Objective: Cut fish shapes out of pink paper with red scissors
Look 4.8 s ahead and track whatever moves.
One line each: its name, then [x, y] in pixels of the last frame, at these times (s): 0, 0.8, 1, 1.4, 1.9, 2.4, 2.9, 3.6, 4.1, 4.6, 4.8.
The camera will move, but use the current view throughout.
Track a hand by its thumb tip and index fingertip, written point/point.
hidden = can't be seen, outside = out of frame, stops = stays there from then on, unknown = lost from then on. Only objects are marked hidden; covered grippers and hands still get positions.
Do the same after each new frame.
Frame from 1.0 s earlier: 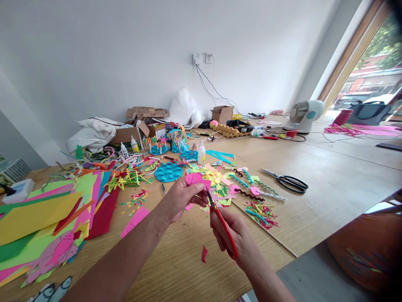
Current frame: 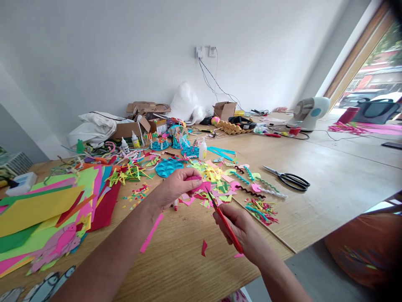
red-handled scissors: [224, 220] [223, 219] [223, 219] [223, 223] [222, 221] [223, 223] [224, 223] [224, 226] [223, 228] stops
pink paper fish cutout: [200, 186] [204, 186] [206, 188] [207, 197] [206, 198] [207, 200] [209, 202] [208, 205] [207, 207] [205, 209] [203, 210]
left hand: [207, 181]/[201, 184] [210, 185]/[202, 183] [211, 187]/[204, 184] [217, 192]/[213, 193] [214, 193]/[212, 200] [219, 194]/[214, 201] [220, 193]/[213, 204] [219, 197]/[212, 204] [220, 200]/[214, 208] [217, 203]/[208, 211] [215, 205]/[206, 212]
right hand: [211, 212]/[221, 228] [214, 210]/[216, 229] [213, 209]/[215, 227] [213, 208]/[211, 227] [213, 210]/[210, 226] [215, 211]/[214, 231] [215, 210]/[215, 232] [214, 213]/[216, 231] [213, 215]/[214, 233] [214, 217]/[216, 236] [213, 219]/[216, 239]

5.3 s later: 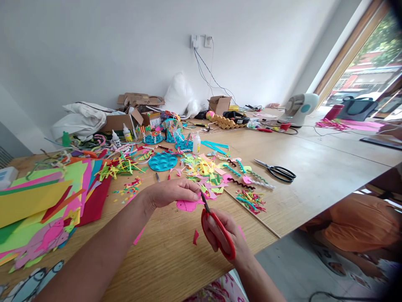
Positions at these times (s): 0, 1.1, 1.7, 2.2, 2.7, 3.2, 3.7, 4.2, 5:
red-handled scissors: [215, 224] [217, 183] [224, 175] [208, 155] [211, 155] [209, 157] [213, 190] [210, 189] [210, 193]
pink paper fish cutout: [189, 205] [194, 199] [200, 177] [191, 167] [190, 158] [191, 159] [182, 158] stops
left hand: [201, 200]/[192, 206] [208, 195]/[193, 196] [202, 177]/[194, 182] [195, 169]/[188, 172] [195, 160]/[189, 165] [197, 164]/[191, 169] [190, 161]/[187, 163] [189, 162]/[185, 163] [189, 166]/[185, 166]
right hand: [206, 214]/[210, 235] [205, 197]/[209, 191] [209, 183]/[215, 180] [198, 165]/[203, 161] [198, 163]/[202, 162] [193, 164]/[200, 162] [199, 185]/[211, 199] [194, 184]/[206, 198] [194, 189]/[208, 200]

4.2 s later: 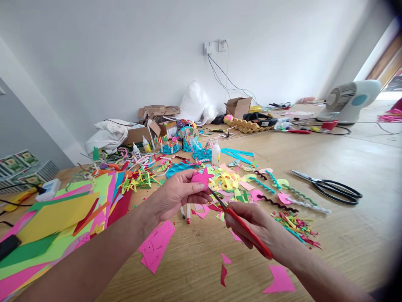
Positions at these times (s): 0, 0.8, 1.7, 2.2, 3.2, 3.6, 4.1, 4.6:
red-handled scissors: [240, 221] [240, 225] [248, 231] [250, 237] [250, 242] [249, 243] stops
pink paper fish cutout: [201, 179] [202, 182] [204, 194] [206, 200] [206, 207] [206, 209] [206, 211] [205, 212]
left hand: [211, 185]/[206, 184] [211, 190]/[206, 189] [210, 203]/[210, 201] [210, 210]/[212, 209] [211, 217]/[205, 218] [210, 220]/[205, 223] [207, 220]/[203, 225] [207, 219]/[201, 224]
right hand: [219, 214]/[234, 233] [219, 218]/[238, 233] [227, 230]/[248, 241] [230, 237]/[252, 249] [232, 241]/[253, 254] stops

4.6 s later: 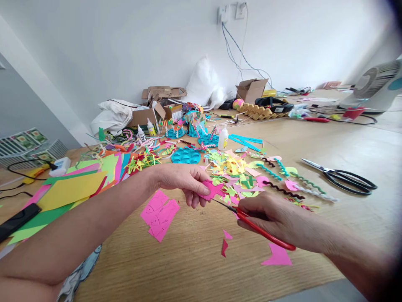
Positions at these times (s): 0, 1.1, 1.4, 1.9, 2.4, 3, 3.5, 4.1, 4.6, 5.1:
red-handled scissors: [252, 222] [251, 223] [258, 190] [246, 181] [244, 184] [249, 180] [250, 176] [250, 214] [251, 217] [253, 218]
pink paper fish cutout: [212, 190] [209, 183] [216, 177] [220, 181] [220, 184] [217, 178] [220, 186] [209, 171] [214, 173] [216, 175]
left hand: [214, 198]/[208, 201] [210, 190]/[204, 193] [218, 182]/[211, 184] [223, 186]/[218, 188] [225, 189]/[222, 191] [223, 182]/[215, 185] [225, 192]/[220, 194] [219, 176]/[210, 181] [223, 178]/[214, 183] [226, 181]/[217, 185]
right hand: [236, 218]/[258, 231] [237, 220]/[257, 231] [236, 198]/[240, 195] [224, 192]/[233, 184] [221, 193]/[233, 186] [227, 187]/[235, 184] [227, 183]/[237, 181] [233, 200]/[243, 219] [231, 203]/[242, 223] [235, 206]/[246, 225]

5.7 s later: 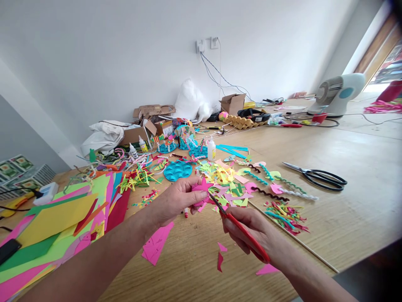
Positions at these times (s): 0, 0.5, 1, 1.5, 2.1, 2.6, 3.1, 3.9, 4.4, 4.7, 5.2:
pink paper fish cutout: [202, 190] [202, 191] [201, 193] [205, 193] [204, 197] [206, 198] [206, 199] [206, 203] [208, 204] stops
left hand: [211, 194]/[202, 200] [210, 195]/[203, 199] [209, 191]/[201, 198] [214, 189]/[205, 192] [213, 192]/[206, 196] [215, 194]/[207, 197] [215, 194]/[207, 198] [216, 197]/[208, 201] [218, 200]/[208, 205] [219, 199]/[211, 203] [220, 197]/[211, 202]
right hand: [221, 219]/[231, 237] [216, 219]/[236, 236] [216, 217]/[235, 235] [222, 216]/[228, 235] [222, 215]/[229, 239] [221, 219]/[227, 238] [223, 218]/[228, 237] [225, 222]/[231, 243] [225, 223]/[232, 245] [226, 223]/[230, 243] [223, 223]/[228, 242]

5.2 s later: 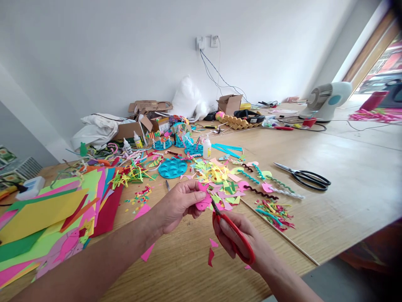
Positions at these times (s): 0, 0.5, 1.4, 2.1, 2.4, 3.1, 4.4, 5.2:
red-handled scissors: [229, 229] [230, 230] [228, 233] [231, 234] [229, 234] [236, 230] [266, 239] [246, 225]
pink paper fish cutout: [203, 200] [202, 201] [203, 201] [205, 204] [206, 203] [156, 183] hidden hidden
notched pink paper offcut: [247, 267] [247, 267] [247, 267] [247, 267] [247, 267] [247, 267] [247, 267] [233, 229]
left hand: [214, 193]/[205, 198] [210, 195]/[203, 200] [212, 194]/[205, 200] [213, 197]/[206, 202] [215, 196]/[207, 202] [164, 181]/[162, 181] [129, 231]/[132, 230] [216, 243]/[215, 246]
right hand: [216, 219]/[219, 237] [216, 220]/[221, 239] [215, 220]/[217, 242] [218, 220]/[222, 243] [217, 221]/[222, 242] [219, 222]/[231, 241] [262, 243]/[265, 246] [245, 225]/[245, 230]

